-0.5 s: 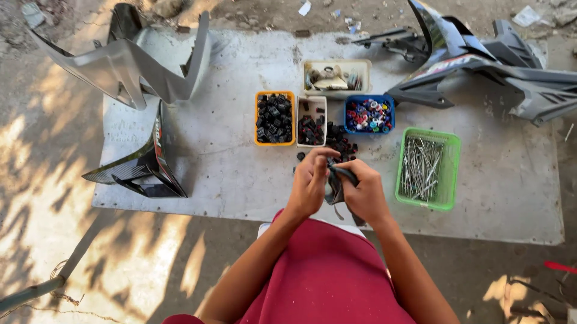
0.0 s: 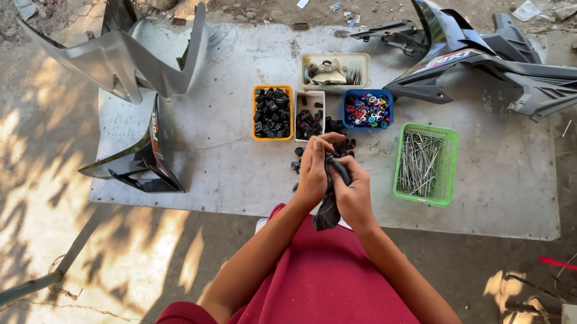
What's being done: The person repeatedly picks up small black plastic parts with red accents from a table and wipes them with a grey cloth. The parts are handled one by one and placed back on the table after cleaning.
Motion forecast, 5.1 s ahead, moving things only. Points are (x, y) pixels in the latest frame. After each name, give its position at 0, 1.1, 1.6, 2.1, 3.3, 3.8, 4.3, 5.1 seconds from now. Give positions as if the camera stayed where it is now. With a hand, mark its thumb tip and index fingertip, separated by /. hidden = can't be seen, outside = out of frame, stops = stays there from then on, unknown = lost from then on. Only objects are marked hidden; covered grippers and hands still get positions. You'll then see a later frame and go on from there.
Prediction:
grey cloth: (330, 200) (348, 181) (339, 169) (338, 153) (339, 175) (343, 188) (333, 164) (327, 188)
small black plastic part: (328, 157) (303, 152) (302, 159) (301, 165) (301, 165) hidden hidden hidden
small black plastic part: hidden hidden (311, 138) (328, 148) (341, 135) (329, 137) (316, 161) (321, 145)
left hand: (317, 141)/(331, 154) (316, 145)/(314, 150) (313, 136)/(310, 132) (329, 155)/(332, 142) (348, 147)/(345, 126) (336, 149)/(331, 122) (334, 167)/(336, 144) (336, 153)/(317, 142)
right hand: (330, 168)/(326, 168) (352, 167)/(351, 166) (337, 167)/(335, 165) (341, 150)/(341, 146) (363, 142)/(345, 143) (343, 152)/(338, 159) (341, 160)/(333, 149) (336, 186)/(328, 179)

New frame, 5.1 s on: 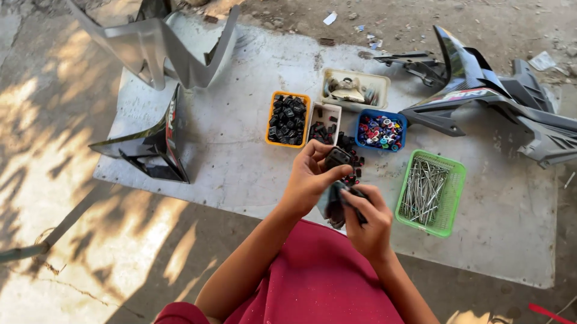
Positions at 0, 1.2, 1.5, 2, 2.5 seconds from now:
grey cloth: (336, 202) (363, 195) (354, 201) (351, 187) (328, 188)
small black plastic part: (337, 159) (354, 179) (347, 184) (343, 176) (311, 165)
left hand: (351, 169)/(334, 156) (355, 195)/(367, 169) (353, 197)/(360, 180) (347, 187)/(344, 166) (319, 172)/(310, 160)
right hand: (345, 200)/(339, 193) (373, 180)/(370, 177) (363, 194)/(355, 191) (358, 190)/(350, 179) (336, 178)/(330, 175)

